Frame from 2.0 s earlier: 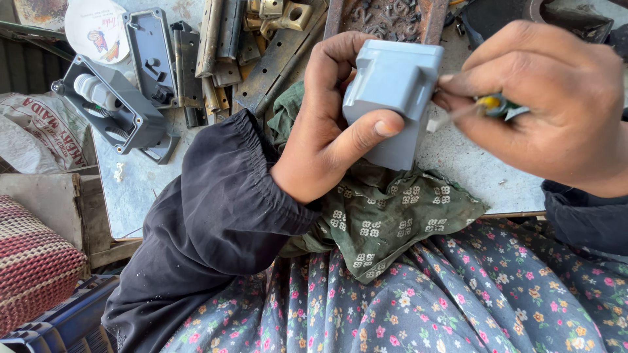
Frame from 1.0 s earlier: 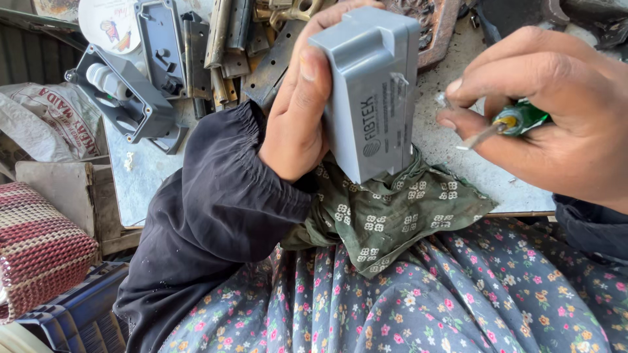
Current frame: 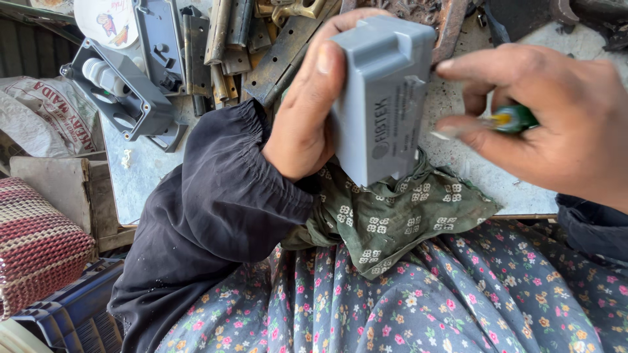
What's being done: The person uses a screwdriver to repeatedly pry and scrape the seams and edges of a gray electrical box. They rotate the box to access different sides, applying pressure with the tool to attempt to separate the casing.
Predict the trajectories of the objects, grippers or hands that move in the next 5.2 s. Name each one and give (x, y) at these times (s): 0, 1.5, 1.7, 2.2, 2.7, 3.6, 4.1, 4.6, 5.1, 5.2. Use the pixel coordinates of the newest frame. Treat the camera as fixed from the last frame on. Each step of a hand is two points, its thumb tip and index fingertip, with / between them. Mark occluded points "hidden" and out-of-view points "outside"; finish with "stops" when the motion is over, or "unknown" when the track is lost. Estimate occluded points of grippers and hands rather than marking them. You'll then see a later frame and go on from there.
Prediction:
gray plastic electrical box: (381, 96) (403, 115) (400, 114) (384, 106) (348, 85) (338, 83) (339, 88) (338, 93) (335, 88) (333, 88)
green and yellow screwdriver: (500, 120) (467, 160) (454, 178) (453, 185) (491, 110) (440, 96) (419, 92) (398, 86) (386, 90) (385, 91)
left hand: (322, 62)/(375, 38) (398, 139)/(392, 64) (390, 124)/(392, 62) (377, 151)/(368, 51) (275, 31)/(351, 27) (311, 79)/(325, 32) (319, 85)/(348, 46) (320, 92)/(351, 56) (308, 78)/(343, 48) (307, 76)/(342, 46)
right hand: (447, 129)/(449, 70) (441, 158)/(447, 128) (436, 167)/(430, 146) (424, 181)/(425, 160) (435, 127)/(440, 87) (446, 126)/(418, 80) (439, 132)/(407, 83) (440, 128)/(397, 88) (436, 135)/(393, 93) (437, 140)/(394, 95)

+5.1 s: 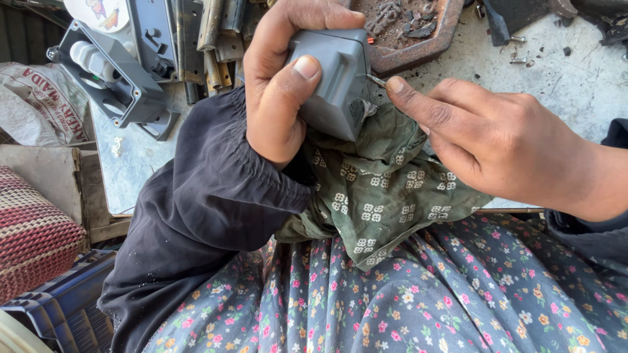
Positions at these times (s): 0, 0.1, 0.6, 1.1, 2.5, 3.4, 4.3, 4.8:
gray plastic electrical box: (332, 82) (330, 82) (314, 71) (308, 66) (332, 36) (349, 47) (382, 85) (352, 56)
green and yellow screwdriver: (385, 84) (383, 85) (384, 112) (383, 101) (468, 80) (457, 50) (465, 80) (476, 61)
strip of clear tape: hidden hidden hidden hidden hidden hidden (408, 101) (418, 77)
left hand: (303, 71)/(341, 39) (302, 69)/(340, 37) (259, 28)/(300, 5) (258, 22)/(300, 13) (343, 75)/outside (355, 93)/outside (387, 124)/(372, 31) (323, 67)/(309, 18)
right hand: (435, 131)/(392, 87) (436, 136)/(393, 89) (441, 153)/(393, 110) (439, 143)/(394, 101) (477, 92)/(417, 59) (453, 69)/(419, 31) (454, 90)/(424, 87) (452, 92)/(451, 89)

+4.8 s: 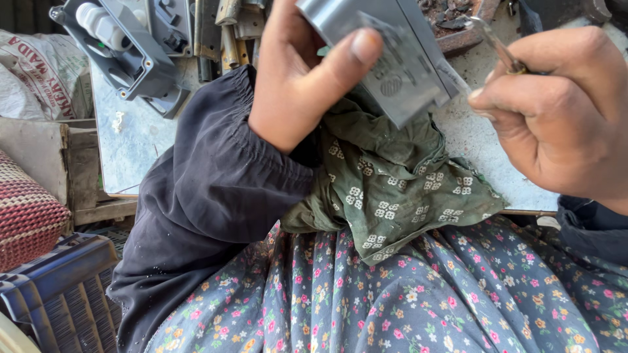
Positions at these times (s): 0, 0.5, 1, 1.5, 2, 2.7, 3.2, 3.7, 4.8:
gray plastic electrical box: (388, 51) (356, 20) (365, 28) (364, 26) (363, 26) (362, 29) (378, 30) (374, 26) (389, 28)
green and yellow screwdriver: (516, 67) (488, 88) (497, 90) (468, 118) (466, 116) (452, 49) (475, 79) (456, 59) (472, 61)
strip of clear tape: (455, 78) (434, 102) (440, 123) hidden hidden (437, 148) stops
left hand: (358, 60)/(345, 7) (304, 19)/outside (352, 50)/outside (339, 27)/outside (340, 36)/outside (354, 47)/outside (396, 101)/outside (397, 85)/outside (408, 87)/(341, 3)
right hand: (485, 97)/(487, 93) (470, 119)/(475, 104) (459, 132)/(483, 116) (469, 141)/(435, 125) (465, 146)/(439, 127) (489, 103)/(466, 64) (475, 115)/(470, 61) (486, 103)/(470, 55) (500, 112)/(490, 59)

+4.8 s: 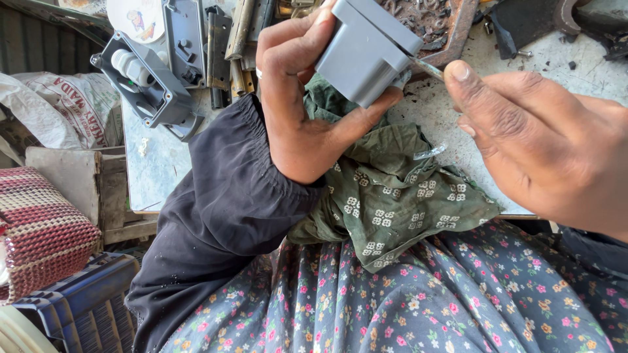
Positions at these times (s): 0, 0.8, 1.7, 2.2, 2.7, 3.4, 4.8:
gray plastic electrical box: (366, 51) (373, 5) outside outside outside outside outside
green and yellow screwdriver: (440, 75) outside outside outside outside outside outside
left hand: (391, 100)/(321, 34) (397, 43)/outside (390, 3)/outside (419, 24)/outside (410, 22)/outside outside outside
right hand: (474, 118)/(450, 72) (504, 47)/outside (451, 39)/outside (522, 22)/outside (527, 14)/outside (482, 5)/outside (519, 14)/outside

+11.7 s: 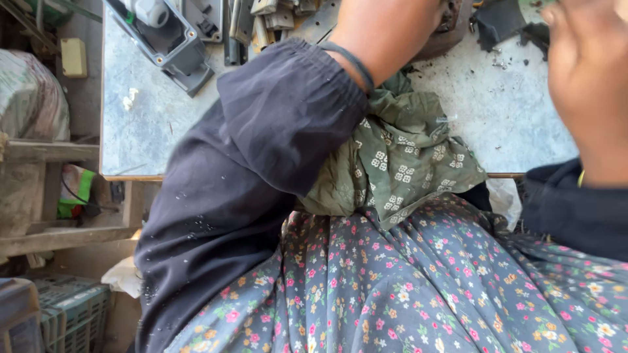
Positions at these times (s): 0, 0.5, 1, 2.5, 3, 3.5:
gray plastic electrical box: hidden (441, 2) outside outside outside outside
green and yellow screwdriver: hidden hidden hidden (483, 1) (473, 22) (464, 3)
rusty claw hammer: hidden (596, 8) (519, 25) hidden hidden hidden
left hand: (432, 11)/(423, 7) (440, 18)/outside (443, 21)/outside outside unknown
right hand: (559, 35)/(559, 6) (577, 54)/(586, 29) (545, 41)/(556, 14) (488, 32)/outside (473, 47)/(482, 15) (472, 23)/(484, 0)

